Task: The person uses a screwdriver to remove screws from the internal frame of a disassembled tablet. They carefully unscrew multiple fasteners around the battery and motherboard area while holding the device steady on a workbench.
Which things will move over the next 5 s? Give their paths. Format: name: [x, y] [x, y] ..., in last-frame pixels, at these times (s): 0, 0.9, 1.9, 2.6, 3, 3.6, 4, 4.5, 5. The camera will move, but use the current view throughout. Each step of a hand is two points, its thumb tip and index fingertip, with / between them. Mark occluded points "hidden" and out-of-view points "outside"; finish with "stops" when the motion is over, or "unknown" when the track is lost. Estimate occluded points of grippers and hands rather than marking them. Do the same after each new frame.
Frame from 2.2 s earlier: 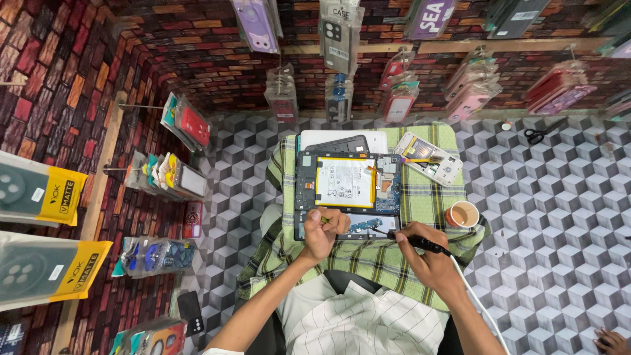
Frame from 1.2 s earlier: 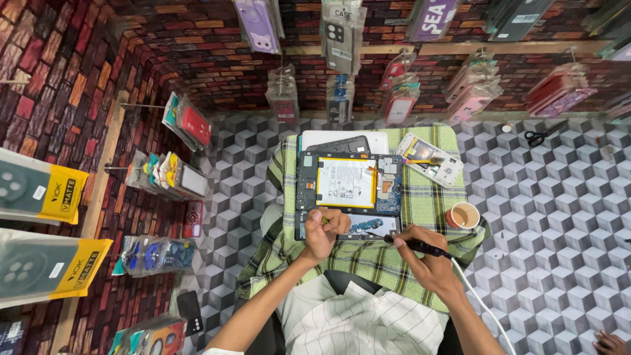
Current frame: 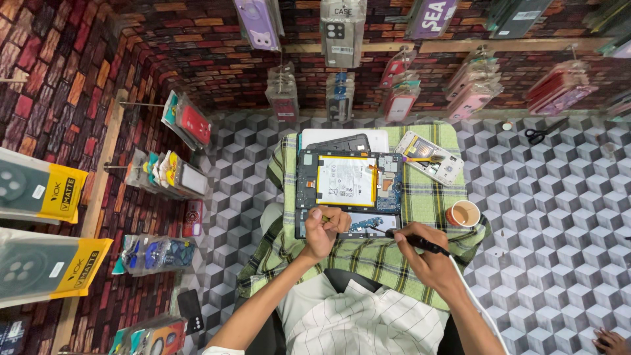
black soldering iron with white cord: [415, 240] [428, 233] stops
right hand: [397, 236]/[401, 239] [411, 228]/[414, 230] [410, 228]/[412, 231] stops

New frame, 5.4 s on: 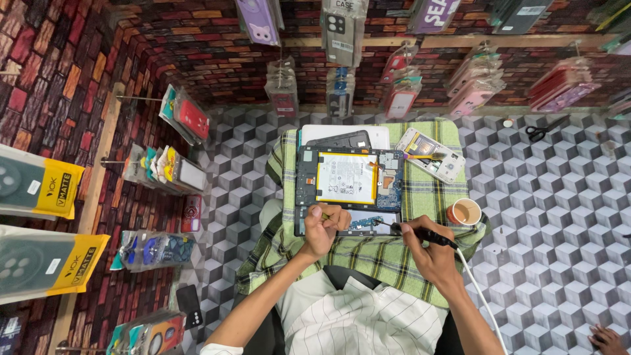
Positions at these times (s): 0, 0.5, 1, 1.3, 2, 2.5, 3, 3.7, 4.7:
black soldering iron with white cord: [422, 233] [420, 236] [419, 237] [419, 241] [395, 268] [410, 259] [405, 261] [408, 258] [409, 256]
right hand: [404, 225]/[406, 231] [403, 229]/[403, 234] [401, 229]/[401, 234] [402, 233]/[401, 238] [384, 255]/[392, 262] [395, 247]/[399, 249] [391, 249]/[396, 252] [393, 248]/[398, 249] [393, 246]/[398, 247]

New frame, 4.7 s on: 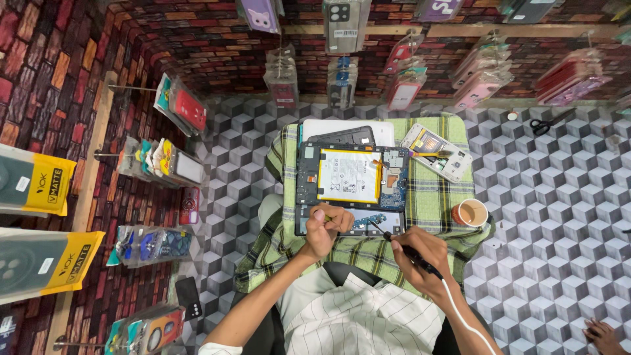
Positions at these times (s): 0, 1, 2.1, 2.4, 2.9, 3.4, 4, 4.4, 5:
black soldering iron with white cord: [410, 252] [405, 255] [408, 250] [406, 249] [398, 247] [424, 228] [425, 229] [421, 233] [420, 228]
left hand: [322, 212]/[324, 226] [321, 211]/[324, 226] [322, 212]/[324, 225] [318, 206]/[323, 221] [323, 204]/[326, 219] [320, 201]/[324, 218] [321, 203]/[326, 219] [320, 203]/[324, 219] [318, 198]/[323, 215]
right hand: [394, 242]/[399, 244] [390, 244]/[396, 246] [392, 239]/[398, 242] [390, 239]/[396, 243] [385, 236]/[388, 241] [407, 220]/[405, 227] [408, 221]/[404, 227] [403, 226]/[403, 232] [403, 222]/[402, 227]

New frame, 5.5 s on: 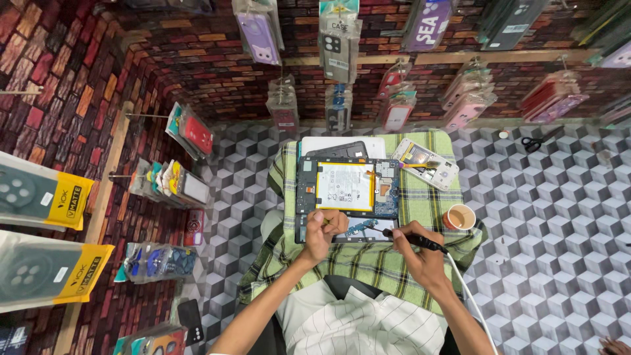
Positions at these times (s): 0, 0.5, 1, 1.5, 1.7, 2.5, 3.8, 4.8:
black soldering iron with white cord: [414, 239] [414, 242] [413, 246] [418, 245] stops

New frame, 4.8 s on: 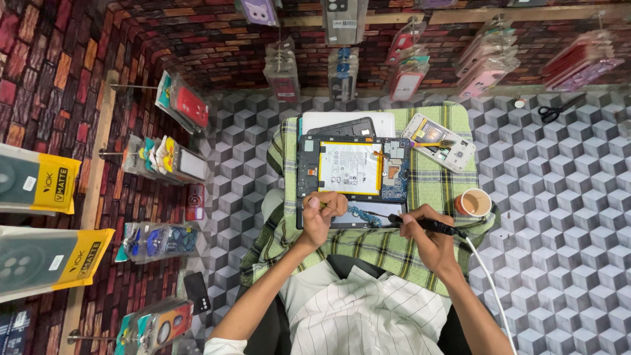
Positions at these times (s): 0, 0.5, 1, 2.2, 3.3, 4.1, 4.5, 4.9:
black soldering iron with white cord: [425, 224] [415, 222] [419, 223] [403, 241] [393, 243] stops
right hand: [407, 217]/[405, 222] [398, 215]/[395, 218] [400, 216]/[397, 219] [385, 231]/[391, 232] [380, 237]/[382, 233] stops

